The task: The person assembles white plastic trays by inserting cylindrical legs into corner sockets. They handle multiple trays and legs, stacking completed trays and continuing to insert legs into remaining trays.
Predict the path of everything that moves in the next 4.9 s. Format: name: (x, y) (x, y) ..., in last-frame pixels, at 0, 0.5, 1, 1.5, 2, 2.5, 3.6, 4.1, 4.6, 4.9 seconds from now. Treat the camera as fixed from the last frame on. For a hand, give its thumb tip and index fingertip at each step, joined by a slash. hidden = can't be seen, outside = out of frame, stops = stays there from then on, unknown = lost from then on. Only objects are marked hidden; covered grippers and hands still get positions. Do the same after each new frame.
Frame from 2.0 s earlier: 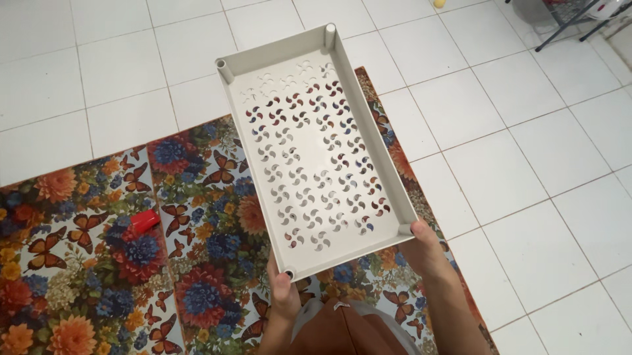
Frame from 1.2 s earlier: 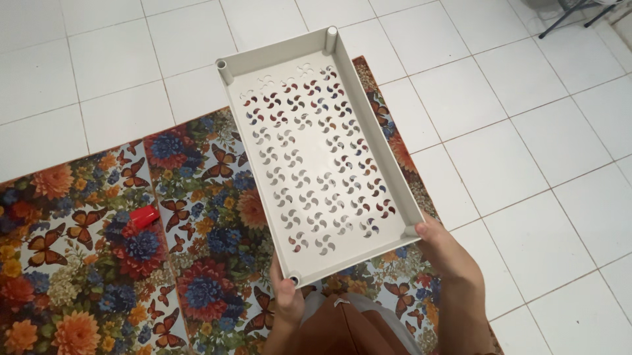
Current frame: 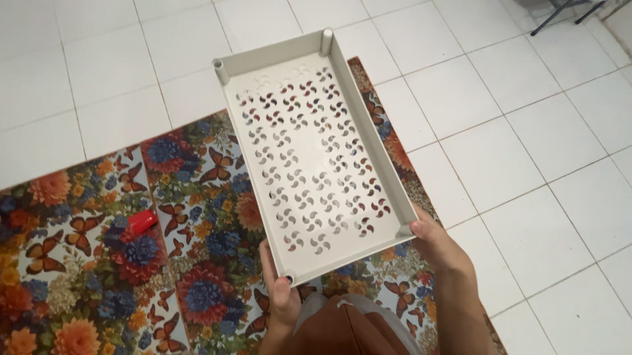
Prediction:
white plastic tiered tray rack: (312, 160) (292, 152) (289, 143) (280, 148) (273, 185) (265, 180) (216, 215) (215, 205) (235, 211) (239, 218)
left hand: (283, 274)/(278, 233) (200, 246)/(220, 217) (327, 255)/(326, 238) (333, 255)/(336, 239) (182, 290)/(209, 263) (182, 253)/(143, 264) (331, 230)/(328, 193) (332, 217)/(317, 170) (342, 228)/(331, 174) (339, 211)/(325, 174)
right hand: (415, 224)/(390, 199) (357, 254)/(332, 219) (348, 231)/(328, 213) (342, 235)/(319, 213) (406, 180)/(397, 165) (417, 203)/(376, 194) (348, 185)/(342, 181) (341, 171)/(336, 186) (356, 184)/(348, 199) (357, 171)/(349, 186)

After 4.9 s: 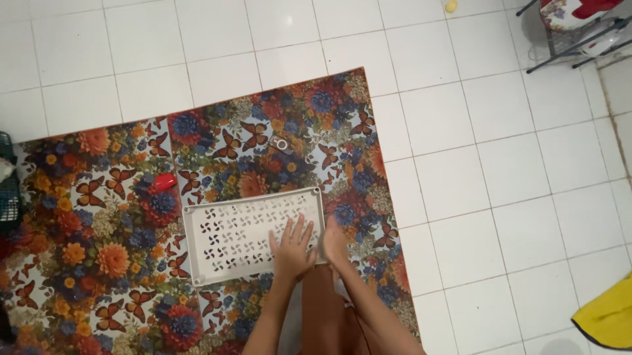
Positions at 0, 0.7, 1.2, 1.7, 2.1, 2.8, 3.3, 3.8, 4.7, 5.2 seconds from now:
white plastic tiered tray rack: (255, 236) (251, 232) (257, 238) (267, 238) (268, 252) (291, 230) (286, 229) (280, 243) (277, 220) (274, 224)
left hand: (313, 245)/(309, 220) (317, 228)/(311, 206) (315, 226)/(305, 214) (299, 222)/(270, 217) (299, 232)/(276, 224) (232, 216)/(244, 227) (231, 215)/(243, 221) (223, 242)/(234, 240) (231, 225)/(234, 233) (223, 230)/(225, 231)
right hand: (331, 217)/(326, 219) (327, 186)/(324, 184) (320, 170)/(324, 177) (320, 173)/(319, 181) (318, 184)/(323, 189) (239, 199)/(257, 207) (238, 198)/(256, 205) (245, 229)/(253, 205) (242, 229)/(264, 211) (262, 231)/(273, 213)

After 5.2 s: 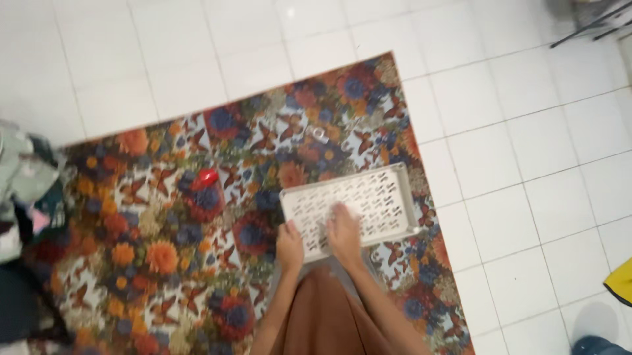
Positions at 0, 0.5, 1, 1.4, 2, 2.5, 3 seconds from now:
white plastic tiered tray rack: (348, 212) (325, 219) (330, 209) (330, 215) (331, 239) (334, 225) (334, 225)
left hand: (291, 221)/(289, 222) (320, 216)/(298, 199) (324, 212)/(300, 196) (333, 216)/(308, 197) (334, 236)/(309, 214) (335, 245)/(323, 225) (341, 241)/(326, 221)
right hand: (331, 220)/(339, 202) (385, 197)/(388, 196) (373, 198)/(383, 182) (335, 213)/(338, 188) (344, 228)/(339, 204) (348, 239)/(351, 214) (351, 239)/(354, 216)

